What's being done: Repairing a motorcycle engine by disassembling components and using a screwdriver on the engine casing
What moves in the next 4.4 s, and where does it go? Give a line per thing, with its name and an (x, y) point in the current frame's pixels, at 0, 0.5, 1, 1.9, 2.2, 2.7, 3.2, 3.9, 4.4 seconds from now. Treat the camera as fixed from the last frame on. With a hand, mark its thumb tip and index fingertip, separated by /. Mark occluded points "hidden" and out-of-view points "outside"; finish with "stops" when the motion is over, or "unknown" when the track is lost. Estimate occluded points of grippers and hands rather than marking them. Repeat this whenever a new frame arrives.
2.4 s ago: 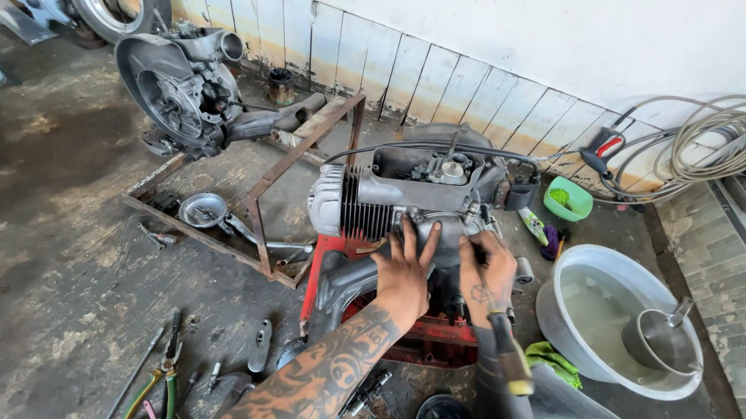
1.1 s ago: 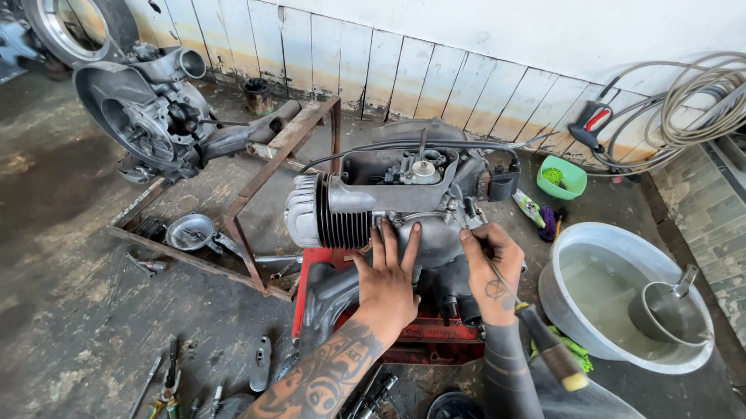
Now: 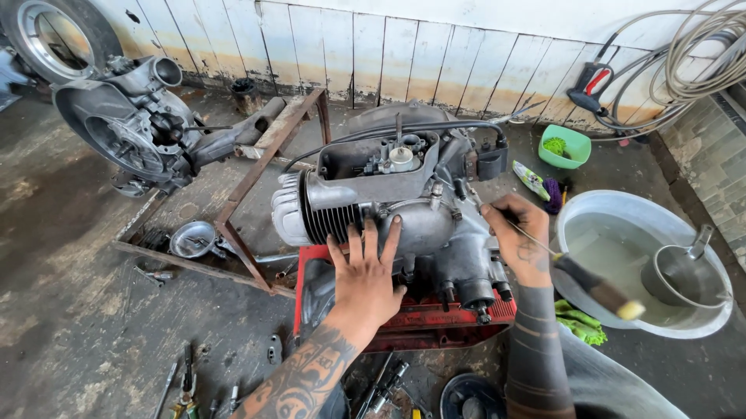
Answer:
screwdriver with black and yellow handle: (563, 263) (559, 288) (555, 281) (525, 291) (531, 285) (536, 282) (554, 243) (551, 248) (551, 252)
left hand: (402, 290)/(394, 218) (408, 295)/(391, 220) (428, 287)/(415, 214) (425, 296)/(420, 226) stops
right hand: (485, 208)/(485, 215) (488, 206)/(474, 221) (489, 218)/(480, 211) (454, 221)/(448, 212) (457, 219)/(450, 211) (459, 218)/(451, 212) (467, 210)/(454, 206) (465, 212)/(453, 207) (462, 213)/(451, 208)

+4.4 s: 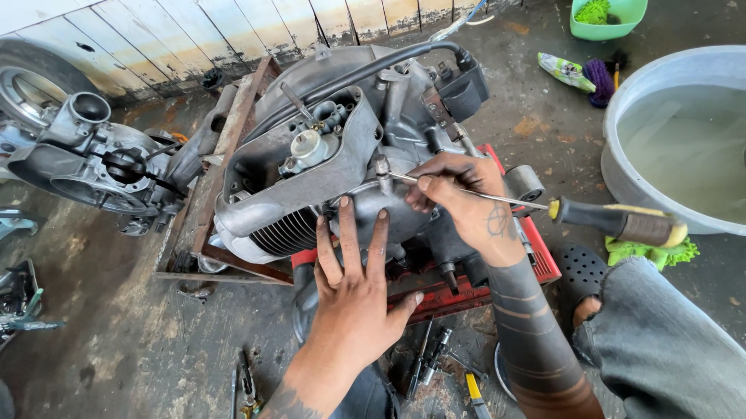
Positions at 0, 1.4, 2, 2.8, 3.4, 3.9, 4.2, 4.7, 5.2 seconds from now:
screwdriver with black and yellow handle: (563, 211) (554, 241) (552, 249) (564, 229) (557, 259) (525, 285) (518, 294) (531, 285) (578, 196)
right hand: (425, 185)/(411, 181) (414, 196)/(409, 185) (418, 196)/(412, 183) (426, 186)/(415, 188) (418, 199)/(415, 190) (409, 207)/(405, 188) (406, 207)/(402, 188) (415, 203)/(411, 186) (427, 184)/(413, 176)

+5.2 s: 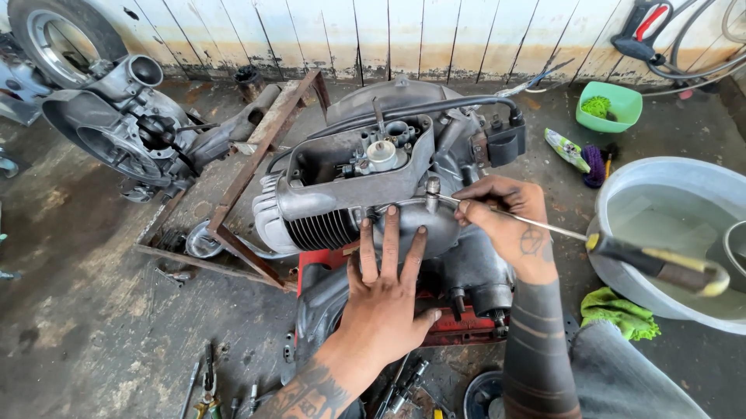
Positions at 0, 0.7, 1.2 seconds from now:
screwdriver with black and yellow handle: (600, 244) (596, 231) (540, 272)
right hand: (469, 209)/(457, 200) (461, 204)/(449, 198) (443, 212)/(446, 201)

